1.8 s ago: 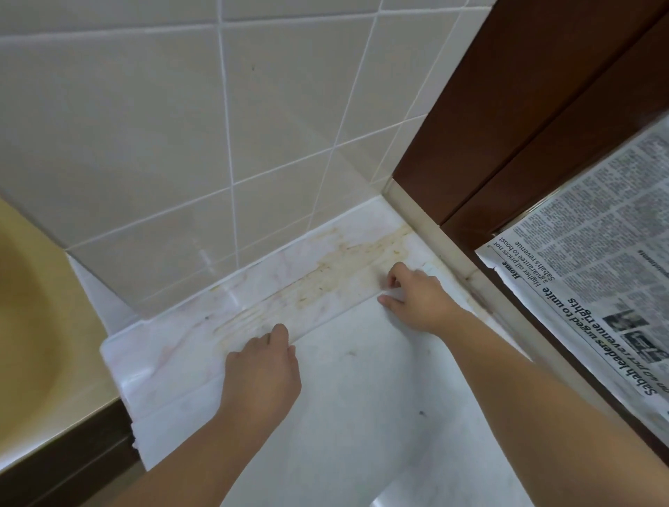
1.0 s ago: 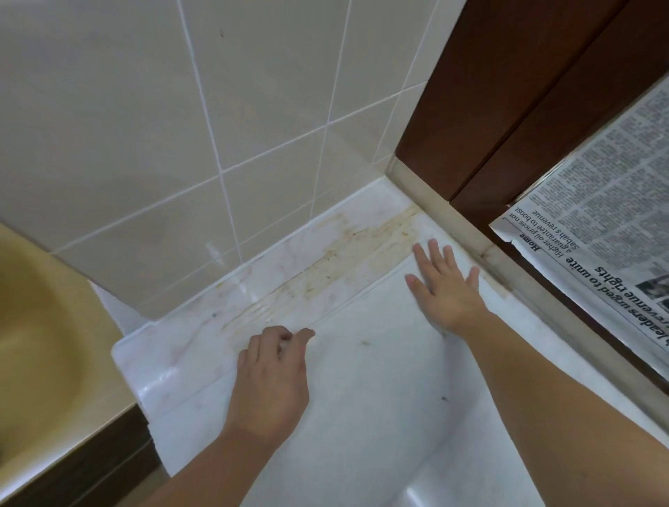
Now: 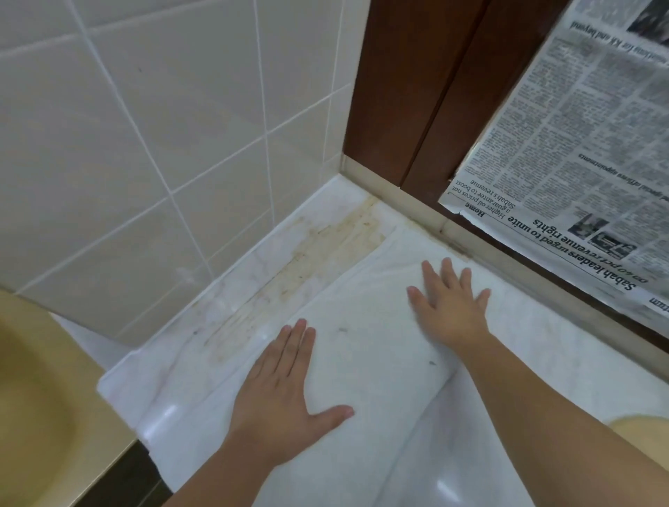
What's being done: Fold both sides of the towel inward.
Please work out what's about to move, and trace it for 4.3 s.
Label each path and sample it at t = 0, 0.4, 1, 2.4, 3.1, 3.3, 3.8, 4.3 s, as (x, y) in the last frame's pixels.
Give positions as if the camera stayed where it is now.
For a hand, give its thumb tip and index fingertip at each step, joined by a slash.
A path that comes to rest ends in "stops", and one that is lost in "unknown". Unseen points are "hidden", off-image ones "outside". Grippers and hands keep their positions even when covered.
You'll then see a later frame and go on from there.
white towel: (340, 392) (331, 381) (318, 386) (316, 396) (352, 382) (348, 383) (359, 376) (370, 366)
left hand: (354, 401)/(304, 320) (352, 401)/(301, 319) (329, 386)/(300, 329) (295, 480)/(258, 401) (346, 460)/(303, 368) (352, 455)/(307, 363) (310, 436)/(286, 375) (251, 408)/(239, 398)
right hand: (404, 289)/(417, 262) (358, 275)/(378, 242) (306, 308)/(319, 271) (316, 319)/(339, 282) (377, 282)/(392, 252) (364, 294)/(384, 262) (359, 306)/(380, 275) outside/(340, 441)

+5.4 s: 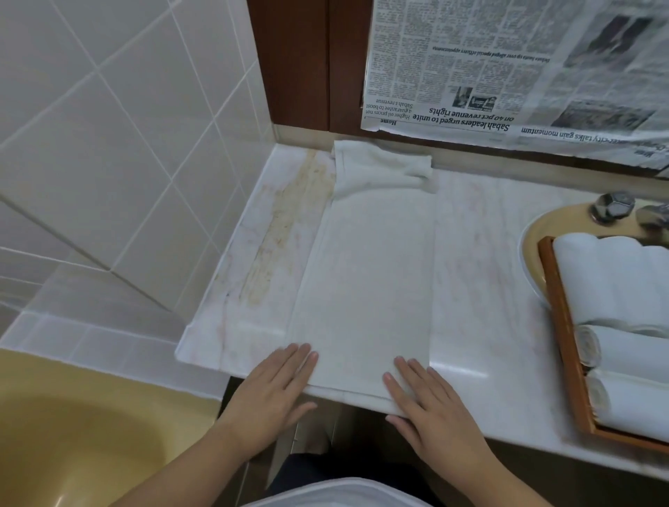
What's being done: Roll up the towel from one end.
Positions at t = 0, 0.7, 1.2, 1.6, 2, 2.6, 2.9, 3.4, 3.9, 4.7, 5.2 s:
white towel: (371, 274) (377, 276) (375, 275) (375, 267) (375, 264) (375, 259) (375, 259) (375, 257) (379, 262) (379, 259) (378, 256)
left hand: (314, 395)/(311, 355) (307, 367)/(311, 372) (300, 385)/(315, 365) (310, 344)/(320, 337) (304, 370)/(325, 352) (340, 346)/(341, 344) (344, 328)/(338, 335) (337, 355)/(347, 335) (345, 337)/(347, 329) (320, 338)/(321, 321) (314, 306)/(321, 312)
right hand: (394, 415)/(392, 375) (425, 395)/(416, 392) (425, 418)/(414, 394) (430, 375)/(421, 370) (434, 403)/(408, 373) (416, 376)/(393, 349) (407, 345)/(389, 340) (394, 378)/(396, 342) (405, 355)/(404, 348) (426, 360)/(415, 342) (432, 333)/(418, 325)

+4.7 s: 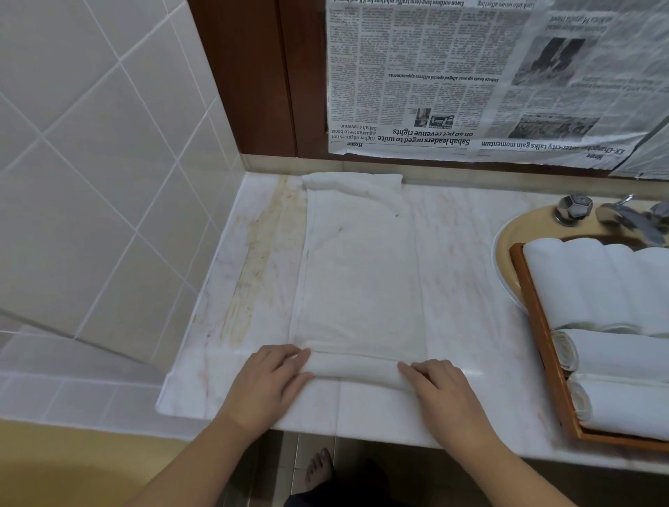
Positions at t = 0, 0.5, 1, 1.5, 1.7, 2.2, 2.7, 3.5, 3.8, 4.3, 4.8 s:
left hand: (307, 372)/(306, 354) (298, 339)/(306, 343) (304, 363)/(316, 346) (316, 338)/(312, 354) (316, 332)/(316, 337) (310, 368)/(318, 348) (311, 333)/(321, 331) (306, 337)/(311, 321) (302, 321)/(312, 318) (319, 352)/(321, 324) (332, 330)/(323, 319)
right hand: (414, 383)/(402, 364) (417, 354)/(403, 346) (413, 377)/(405, 347) (411, 338)/(402, 338) (412, 336)/(413, 346) (416, 377)/(417, 355) (420, 344)/(411, 345) (419, 343)/(410, 334) (418, 328)/(416, 332) (399, 369)/(399, 330) (388, 340)/(402, 328)

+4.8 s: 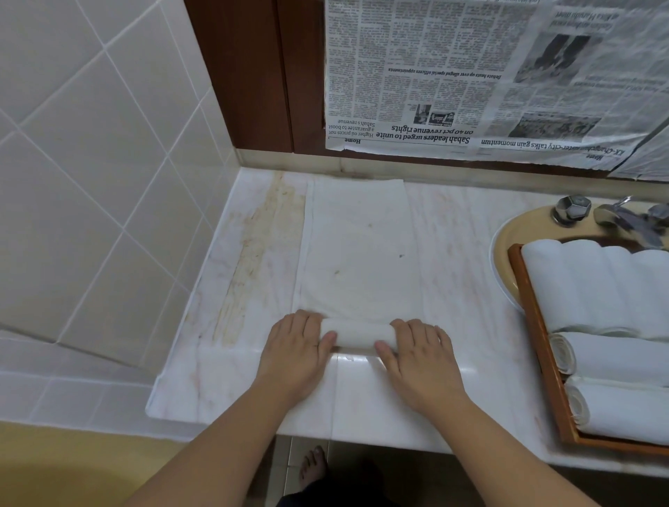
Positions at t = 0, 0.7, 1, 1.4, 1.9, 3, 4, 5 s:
white towel: (356, 284) (358, 288) (359, 293) (360, 290) (365, 299) (368, 303) (368, 294) (372, 287)
left hand: (327, 332)/(319, 320) (319, 339)/(325, 325) (337, 370)/(334, 339) (352, 339)/(334, 321) (342, 315)/(332, 319) (326, 334)/(318, 324) (316, 308)/(315, 320) (320, 296)/(324, 293)
right hand: (385, 343)/(398, 330) (390, 344)/(385, 330) (376, 369)/(381, 333) (371, 343)/(383, 324) (383, 329)/(393, 333) (408, 343)/(411, 340) (428, 322)/(416, 317) (431, 304)/(417, 304)

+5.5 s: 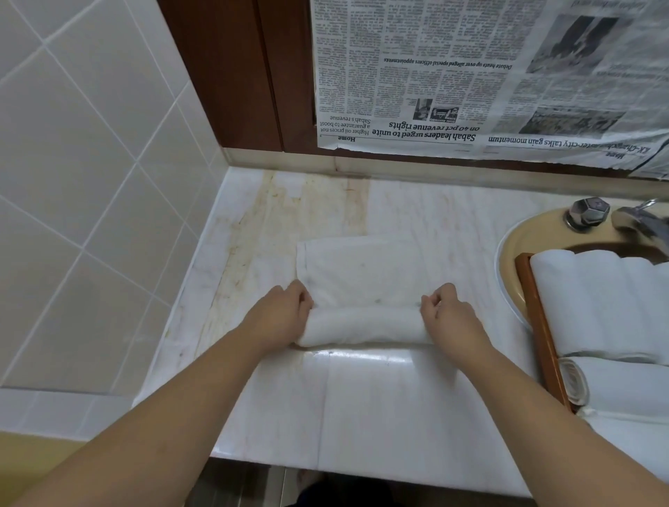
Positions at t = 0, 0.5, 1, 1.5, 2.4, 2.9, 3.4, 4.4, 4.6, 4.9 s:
white towel: (364, 308) (367, 313) (368, 318) (365, 319) (367, 315) (365, 309) (363, 304) (363, 281) (364, 285) (367, 290)
left hand: (305, 299)/(304, 297) (341, 365)/(322, 325) (340, 333)/(321, 330) (319, 320)/(315, 315) (339, 302)/(329, 316) (335, 286)/(321, 301) (362, 329)/(325, 290) (349, 302)/(332, 269) (334, 298)/(334, 269) (341, 296)/(329, 265)
right hand: (427, 299)/(435, 309) (393, 351)/(425, 320) (401, 327)/(418, 328) (403, 304)/(414, 313) (391, 301)/(403, 315) (395, 287)/(411, 305) (385, 312)/(404, 297) (381, 277)/(394, 273) (390, 306)/(388, 270) (407, 306)/(399, 284)

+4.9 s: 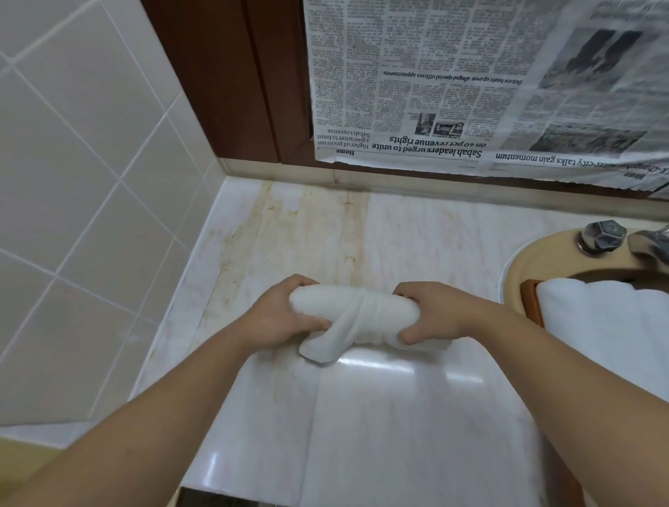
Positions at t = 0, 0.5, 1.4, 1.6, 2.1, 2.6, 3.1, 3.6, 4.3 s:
white towel: (359, 317) (374, 350) (395, 379) (390, 382) (380, 368) (381, 384) (373, 393) (348, 386) (410, 370)
left hand: (330, 323)/(320, 289) (306, 315)/(305, 311) (376, 401)/(379, 353) (372, 411)/(372, 364) (314, 390)/(340, 345) (291, 392)/(342, 349) (340, 411)/(348, 355) (319, 399)/(317, 344) (448, 317)/(417, 315)
right hand: (401, 336)/(393, 310) (414, 367)/(413, 347) (421, 393)/(408, 354) (419, 413)/(406, 357) (439, 397)/(419, 349) (449, 409)/(417, 361) (387, 418)/(399, 357) (370, 423)/(374, 381) (387, 413)/(435, 386)

